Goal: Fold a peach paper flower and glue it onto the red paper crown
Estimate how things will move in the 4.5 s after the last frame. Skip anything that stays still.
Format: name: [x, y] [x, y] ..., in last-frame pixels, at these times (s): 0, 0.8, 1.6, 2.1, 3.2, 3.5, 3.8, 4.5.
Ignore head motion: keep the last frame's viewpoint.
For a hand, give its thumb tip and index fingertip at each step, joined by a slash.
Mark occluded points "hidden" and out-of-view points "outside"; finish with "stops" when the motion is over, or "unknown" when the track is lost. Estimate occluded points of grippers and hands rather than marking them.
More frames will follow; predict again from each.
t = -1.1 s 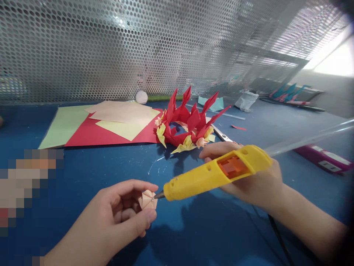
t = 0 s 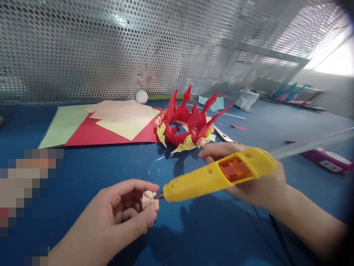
yellow hot glue gun: [223, 173] [224, 173] [227, 175] [231, 176] [230, 181] [227, 183] [225, 183] [227, 191]
right hand: [212, 161]/[200, 163] [211, 160]/[199, 166] [210, 162]/[201, 166] [204, 165]/[202, 162] [200, 171]/[201, 163] [197, 173]/[201, 165] [193, 170]/[198, 164] [194, 170]/[199, 166]

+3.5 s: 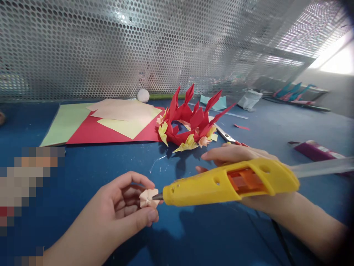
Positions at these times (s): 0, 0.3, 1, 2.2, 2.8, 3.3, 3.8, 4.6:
peach paper flower: [149, 198] [149, 198] [148, 198] [149, 197] [149, 195] [154, 194] [152, 202] [161, 204]
yellow hot glue gun: [232, 183] [230, 184] [232, 192] [240, 199] [258, 157] [267, 135] stops
red paper crown: [187, 126] [187, 126] [187, 126] [187, 126] [187, 126] [187, 126] [187, 126] [195, 136]
left hand: [163, 208]/[153, 191] [162, 211]/[152, 194] [161, 207]/[151, 193] [164, 205]/[151, 193] [163, 202]/[151, 189] [171, 200]/[150, 185] [165, 221]/[156, 192] [169, 206]/[168, 203]

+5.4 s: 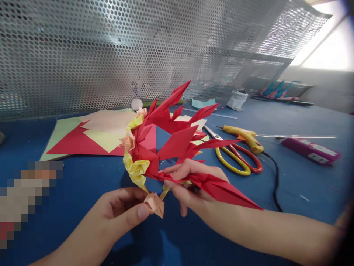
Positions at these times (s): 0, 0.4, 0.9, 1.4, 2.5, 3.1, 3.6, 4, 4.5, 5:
left hand: [161, 199]/[160, 206] [163, 203]/[164, 214] [158, 192]/[157, 208] [156, 193]/[154, 208] [156, 200]/[156, 206] [159, 197]/[161, 197] [153, 199]/[152, 200] [153, 194]/[147, 211] [151, 189]/[140, 214] [153, 191]/[147, 213]
right hand: [164, 185]/[172, 187] [165, 189]/[172, 190] [163, 189]/[175, 199] [162, 193]/[172, 201] [160, 194]/[175, 204] [164, 195]/[173, 206] [161, 194]/[168, 201] [162, 193]/[167, 199] [162, 197]/[169, 204] [160, 200]/[170, 206]

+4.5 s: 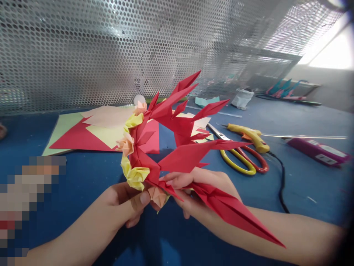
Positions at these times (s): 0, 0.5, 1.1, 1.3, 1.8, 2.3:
peach paper flower: [158, 197] [158, 197] [159, 190] [156, 200] [144, 187] [135, 179]
red paper crown: [170, 148] [169, 148] [169, 150] [163, 155] [153, 153] [147, 149]
left hand: [156, 186]/[144, 211] [158, 189]/[151, 210] [168, 215]/[159, 173] [174, 224]/[155, 178] [153, 188]/[148, 159] [136, 178]/[138, 161]
right hand: [167, 194]/[175, 202] [165, 198]/[175, 204] [168, 182]/[172, 184] [164, 190]/[166, 189] [169, 196]/[184, 139] [195, 174]/[203, 149]

